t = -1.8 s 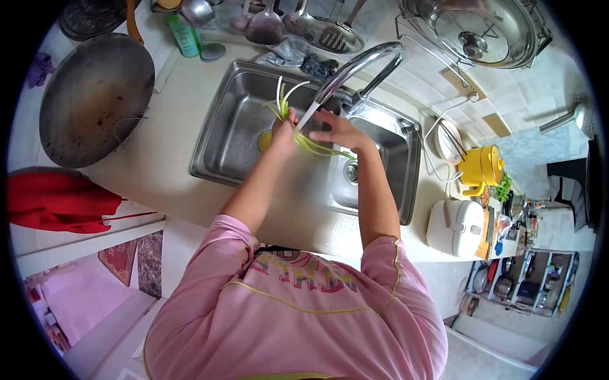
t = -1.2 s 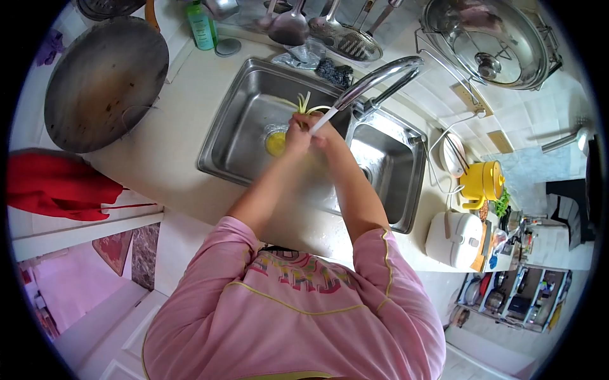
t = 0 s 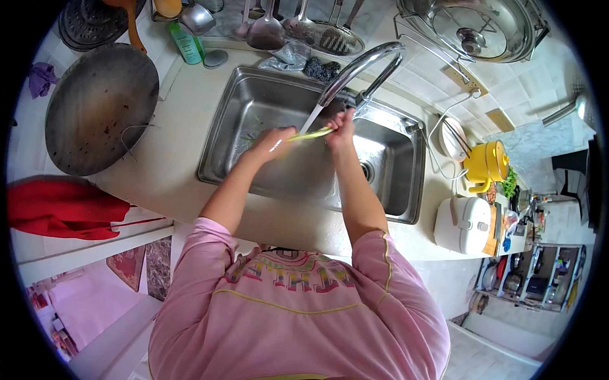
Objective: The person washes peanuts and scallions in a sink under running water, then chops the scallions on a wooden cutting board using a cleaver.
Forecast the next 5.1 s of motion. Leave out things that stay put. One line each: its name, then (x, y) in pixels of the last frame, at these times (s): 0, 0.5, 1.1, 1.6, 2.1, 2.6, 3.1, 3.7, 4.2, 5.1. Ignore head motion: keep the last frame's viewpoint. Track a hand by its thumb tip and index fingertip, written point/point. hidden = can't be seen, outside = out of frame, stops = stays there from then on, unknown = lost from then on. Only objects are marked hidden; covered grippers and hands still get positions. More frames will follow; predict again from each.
bunch of scallions: (293, 138) (305, 127) (286, 135) (290, 124) (296, 125) (285, 139) (291, 128) (296, 122) (290, 129) (244, 111)
left hand: (299, 142)/(293, 134) (309, 124)/(310, 126) (281, 116)/(284, 121) (292, 119)/(300, 119) (296, 133)/(293, 132) (287, 147)/(284, 147) (299, 127)/(301, 130) (298, 107)/(302, 112) (293, 118)/(296, 120) (250, 93)/(255, 96)
right hand: (354, 108)/(341, 115) (346, 114)/(342, 111) (291, 143)/(288, 136) (295, 124)/(297, 108) (309, 133)/(305, 111) (296, 148)/(296, 145) (343, 121)/(341, 125) (307, 131)/(308, 125) (347, 135)/(336, 129) (350, 187)/(354, 166)

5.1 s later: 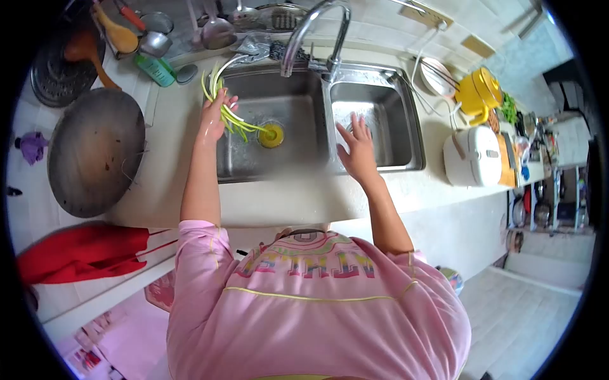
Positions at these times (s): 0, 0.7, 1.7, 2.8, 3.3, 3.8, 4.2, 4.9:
bunch of scallions: (223, 108) (258, 110) (215, 134) (206, 137) (207, 134) (207, 133) (208, 131) (220, 124)
left hand: (222, 91)/(228, 92) (265, 93)/(269, 89) (213, 121)/(219, 125) (204, 125)/(210, 130) (204, 120)/(210, 125) (205, 120)/(212, 124) (207, 118)/(213, 122) (216, 108)/(222, 112)
right hand: (341, 146)/(338, 125) (394, 205)/(400, 185) (284, 154)/(282, 153) (288, 147)/(290, 145) (310, 49)/(313, 48) (301, 46)/(303, 51) (274, 99)/(267, 105) (273, 105)/(270, 107)

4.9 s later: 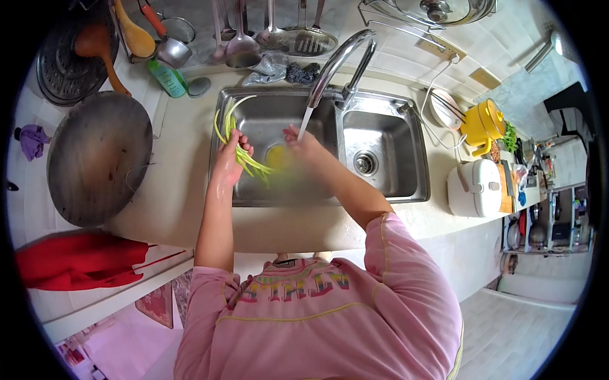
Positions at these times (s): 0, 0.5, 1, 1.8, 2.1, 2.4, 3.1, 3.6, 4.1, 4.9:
bunch of scallions: (237, 147) (230, 144) (228, 144) (254, 131) (247, 128) (242, 137) (284, 175) (557, 171) (522, 196) (509, 197)
left hand: (234, 130)/(239, 135) (225, 126)/(231, 130) (225, 125)/(231, 130) (260, 120)/(266, 117) (255, 117)/(261, 121) (244, 121)/(250, 120) (304, 151)/(301, 143) (559, 178)/(554, 171) (522, 196)/(522, 195) (508, 198)/(509, 197)
right hand: (288, 130)/(284, 132) (317, 95)/(318, 87) (301, 143)/(292, 133) (261, 103)/(265, 83) (298, 132)/(294, 117) (335, 178)/(340, 164) (442, 261)/(444, 253) (482, 289)/(483, 284) (514, 259)/(515, 256) (518, 203)/(515, 197)

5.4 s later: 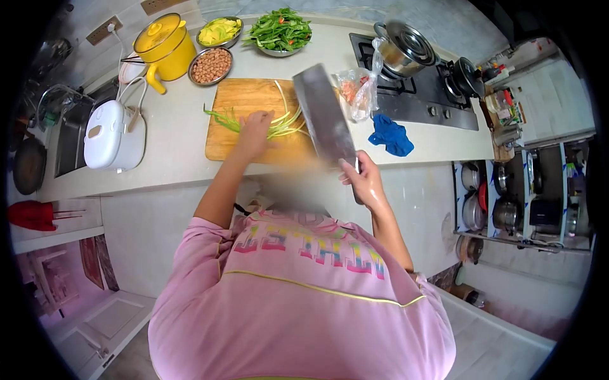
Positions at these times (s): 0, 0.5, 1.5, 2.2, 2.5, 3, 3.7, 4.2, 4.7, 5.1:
bunch of scallions: (265, 127) (261, 130) (271, 116) (289, 118) (289, 121) (286, 117) (276, 118) (281, 115) stops
steel cleaver: (328, 123) (273, 124) (349, 126) (345, 127) (345, 124) (340, 119) (265, 116) (255, 102) (267, 98) (338, 110)
left hand: (276, 141)/(271, 115) (259, 141)/(257, 127) (261, 108)/(254, 102) (295, 129)/(296, 112) (295, 145)/(306, 121) (287, 122)/(291, 104) (255, 120)/(253, 115) (253, 120)/(252, 120) (257, 132)/(256, 127) (254, 145)/(254, 136)
right hand: (345, 163)/(345, 160) (295, 158)/(300, 155) (343, 166)/(346, 169) (346, 162)/(351, 166) (346, 158)/(349, 163) (340, 159)/(342, 161) (272, 149)/(278, 146) (267, 137)/(271, 134) (271, 129)/(277, 128) (327, 148)/(330, 150)

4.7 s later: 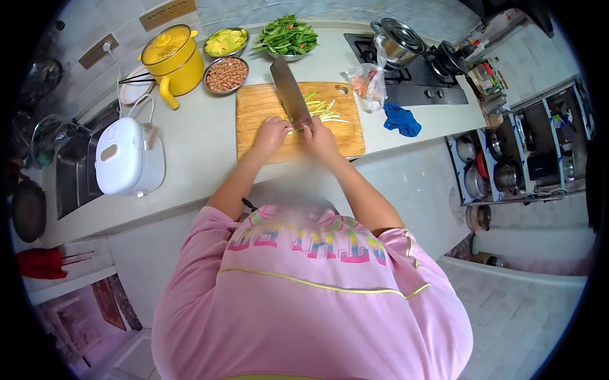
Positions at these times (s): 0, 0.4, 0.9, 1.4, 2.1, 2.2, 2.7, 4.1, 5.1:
bunch of scallions: (306, 114) (305, 116) (307, 113) (309, 115) (309, 115) (309, 115) (309, 115) (309, 115) (319, 110)
steel cleaver: (293, 99) (366, 100) (369, 122) (365, 116) (350, 115) (346, 115) (337, 112) (307, 263) (366, 109)
left hand: (290, 131)/(288, 127) (289, 145)/(287, 136) (331, 125)/(330, 118) (243, 124)/(239, 121) (242, 124)/(241, 123) (244, 125)/(243, 124) (211, 141)/(208, 140) (291, 350)/(285, 353) (339, 127)/(324, 93)
right hand: (307, 126)/(311, 124) (366, 134)/(367, 136) (374, 153)/(374, 155) (371, 149)/(371, 152) (355, 148)/(355, 151) (353, 147)/(352, 151) (348, 146)/(349, 145) (338, 280)/(340, 277) (377, 131)/(374, 125)

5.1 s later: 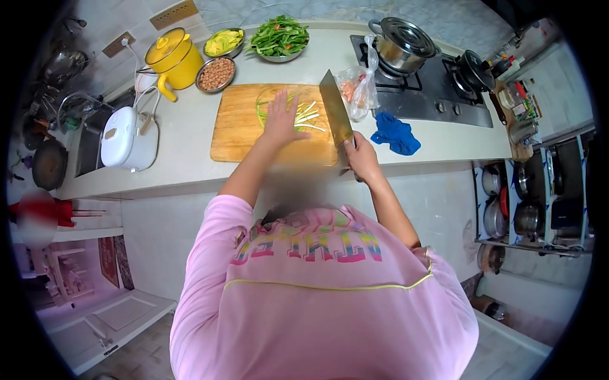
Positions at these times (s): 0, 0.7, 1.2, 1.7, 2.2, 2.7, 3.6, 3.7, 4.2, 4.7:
bunch of scallions: (290, 114) (287, 112) (285, 115) (275, 118) (279, 117) (276, 119) (297, 122) (299, 120) (287, 118) (285, 122)
steel cleaver: (338, 116) (325, 111) (330, 119) (310, 110) (281, 118) (282, 103) (334, 120) (327, 117) (317, 113) (273, 118)
left hand: (306, 134)/(292, 96) (293, 129)/(287, 96) (287, 136)/(283, 99) (267, 129)/(255, 99) (282, 131)/(271, 107) (274, 133)/(269, 120) (304, 114)/(290, 89) (307, 124)/(297, 96) (287, 122)/(283, 100) (254, 136)/(254, 129)
right hand: (346, 142)/(347, 135) (329, 139)/(334, 135) (331, 149)/(335, 146) (315, 149)/(319, 145) (294, 145)/(298, 136) (296, 133)/(300, 127) (336, 147)/(340, 143) (329, 146)/(334, 142) (324, 140)/(329, 136) (294, 149)/(297, 143)

